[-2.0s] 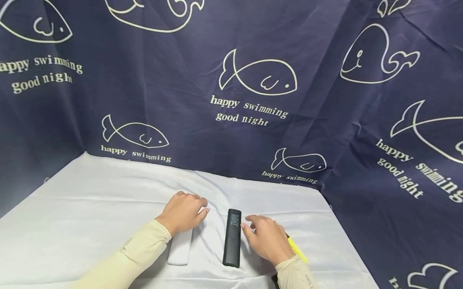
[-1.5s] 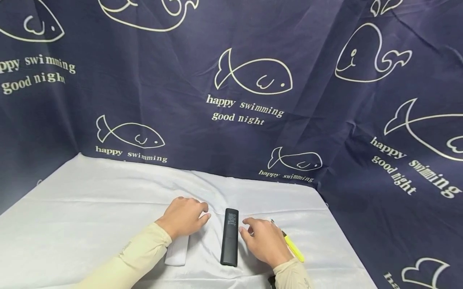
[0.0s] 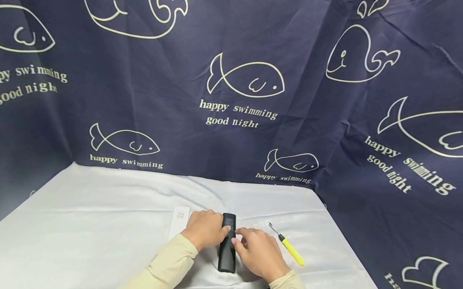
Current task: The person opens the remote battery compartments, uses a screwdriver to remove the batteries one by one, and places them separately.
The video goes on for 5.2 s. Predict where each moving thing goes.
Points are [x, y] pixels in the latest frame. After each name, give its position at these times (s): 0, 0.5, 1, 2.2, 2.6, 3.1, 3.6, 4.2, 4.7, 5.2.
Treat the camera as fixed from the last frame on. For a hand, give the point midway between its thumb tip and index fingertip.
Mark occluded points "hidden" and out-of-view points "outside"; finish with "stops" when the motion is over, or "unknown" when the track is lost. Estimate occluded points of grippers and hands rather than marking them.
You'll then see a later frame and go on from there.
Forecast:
black remote control: [228, 242] [228, 242] [228, 242] [229, 243] [229, 243] [230, 243] [232, 241] [233, 238] [236, 230] [237, 230]
black battery cover: [227, 258] [227, 258] [227, 258] [227, 259] [228, 260] [229, 261] [230, 260] [231, 256] [237, 248] [237, 247]
left hand: [227, 230] [231, 231] [233, 228] [234, 225] [234, 228] [235, 226] [236, 225] [238, 222] [240, 216] [240, 214]
right hand: [238, 238] [237, 239] [239, 240] [237, 244] [237, 247] [239, 248] [241, 248] [242, 244] [245, 237] [246, 239]

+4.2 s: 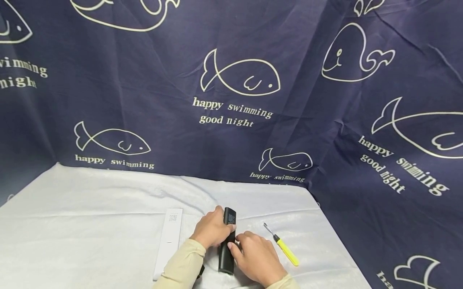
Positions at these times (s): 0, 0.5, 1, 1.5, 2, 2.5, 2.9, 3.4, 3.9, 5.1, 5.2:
black remote control: [228, 240] [231, 233] [232, 232] [235, 227] [238, 224] [240, 223] [239, 224] [238, 224] [233, 226] [229, 229] [228, 229]
black battery cover: [226, 259] [232, 250] [232, 250] [236, 245] [240, 243] [242, 243] [241, 243] [243, 243] [238, 247] [232, 251] [232, 251]
left hand: [232, 223] [235, 217] [235, 215] [237, 210] [240, 206] [242, 205] [242, 206] [240, 202] [236, 199] stops
right hand: [237, 246] [240, 239] [241, 242] [243, 239] [246, 232] [244, 225] [241, 226] [240, 226] [235, 231] [229, 236] [228, 235]

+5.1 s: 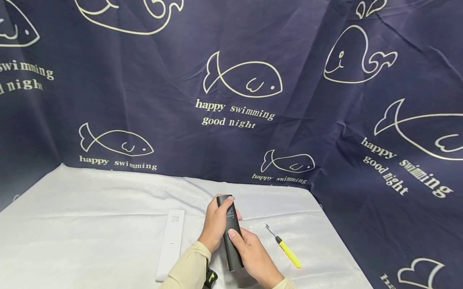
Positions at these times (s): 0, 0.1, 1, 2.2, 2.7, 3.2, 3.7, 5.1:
black remote control: [231, 230] [231, 230] [228, 230] [224, 226] [220, 224] stops
black battery cover: [234, 252] [234, 252] [232, 255] [229, 247] [225, 243] stops
left hand: [237, 199] [236, 199] [234, 197] [225, 194] [219, 192] stops

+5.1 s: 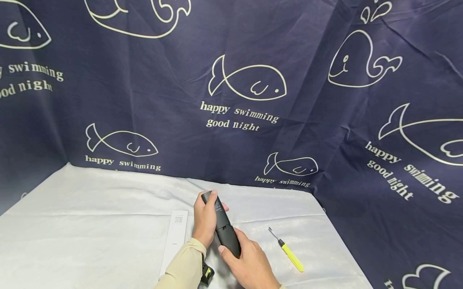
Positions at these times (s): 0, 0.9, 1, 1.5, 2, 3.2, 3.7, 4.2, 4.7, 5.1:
black battery cover: [229, 242] [234, 240] [235, 240] [239, 239] [244, 237] [251, 244] [254, 254] [256, 259] stops
right hand: [229, 236] [234, 235] [234, 235] [237, 235] [244, 239] [255, 252] [259, 262] [262, 254] [280, 246] [288, 246]

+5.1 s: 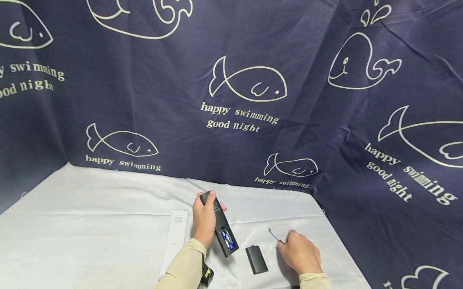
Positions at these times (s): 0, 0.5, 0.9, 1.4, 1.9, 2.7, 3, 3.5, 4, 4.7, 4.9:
black remote control: [221, 224] [220, 222] [218, 223] [217, 223] [218, 223] [215, 224] [213, 226] [209, 226] stops
yellow-handled screwdriver: [286, 248] [285, 248] [284, 246] [281, 242] [276, 240] [265, 243] [261, 244] [247, 250] [243, 255] stops
blue and white battery: [229, 240] [229, 237] [228, 237] [227, 238] [226, 238] [220, 241] [216, 243] [212, 243] stops
right hand: [288, 247] [287, 251] [286, 248] [285, 243] [277, 240] [258, 244] [252, 245] [238, 250] [234, 256] [232, 259] [232, 259]

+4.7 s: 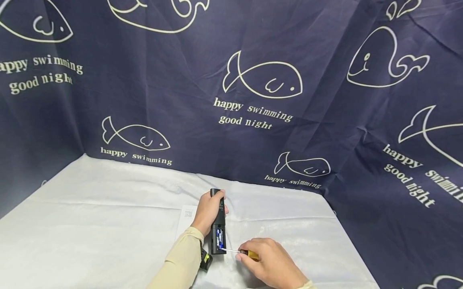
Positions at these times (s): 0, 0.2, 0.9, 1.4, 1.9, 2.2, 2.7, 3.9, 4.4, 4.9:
yellow-handled screwdriver: [252, 254] [251, 255] [250, 256] [250, 254] [250, 253] [251, 252] [252, 252] [258, 246] [260, 251] [258, 252]
blue and white battery: [221, 239] [221, 240] [220, 242] [221, 241] [221, 240] [220, 240] [222, 240] [225, 237] [224, 241] [229, 260]
right hand: [241, 256] [242, 257] [241, 258] [242, 256] [243, 256] [244, 256] [245, 256] [251, 248] [251, 255] [249, 255]

